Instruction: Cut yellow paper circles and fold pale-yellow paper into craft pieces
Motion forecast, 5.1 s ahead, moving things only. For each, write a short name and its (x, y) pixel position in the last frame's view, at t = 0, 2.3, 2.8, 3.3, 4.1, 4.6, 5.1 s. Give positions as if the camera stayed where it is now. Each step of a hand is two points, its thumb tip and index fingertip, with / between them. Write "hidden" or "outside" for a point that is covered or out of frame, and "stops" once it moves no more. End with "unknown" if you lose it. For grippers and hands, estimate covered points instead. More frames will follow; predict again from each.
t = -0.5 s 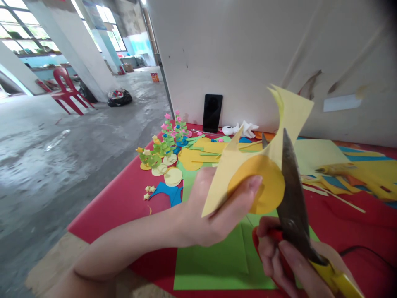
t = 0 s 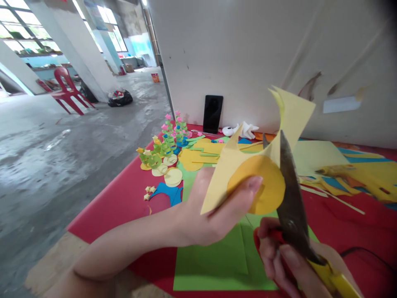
yellow paper circle: (258, 184) (263, 192) (261, 188) (262, 189) (260, 190) (256, 185) (256, 186)
folded pale-yellow paper: (251, 157) (241, 163) (240, 160) (240, 159) (237, 159) (234, 152) (233, 154)
left hand: (259, 180)/(256, 211) (270, 185)/(260, 212) (265, 180)/(264, 207) (264, 180)/(262, 208) (264, 184)/(259, 212) (257, 179)/(250, 200) (258, 180)/(251, 199)

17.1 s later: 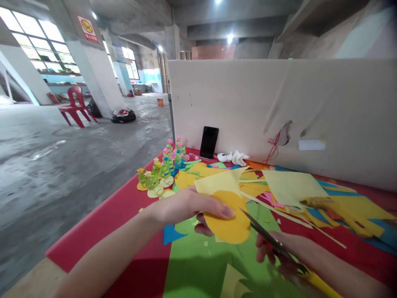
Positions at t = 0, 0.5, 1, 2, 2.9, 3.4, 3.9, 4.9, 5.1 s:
scissors with yellow and red handles: hidden (295, 211) (277, 223) (321, 236) (268, 257) (273, 259) hidden hidden (272, 258)
yellow paper circle: (228, 217) (255, 264) (258, 278) (261, 251) (227, 197) (242, 220) (242, 223) (239, 217) (238, 217)
folded pale-yellow paper: (222, 183) (249, 229) (255, 241) (273, 230) (228, 170) (245, 192) (244, 194) (239, 189) (242, 187)
left hand: (235, 219)/(223, 225) (263, 266)/(252, 262) (266, 283)/(253, 278) (273, 257)/(260, 272) (237, 194)/(231, 218) (251, 218)/(245, 255) (250, 219)/(242, 251) (249, 218)/(241, 248) (247, 217)/(235, 245)

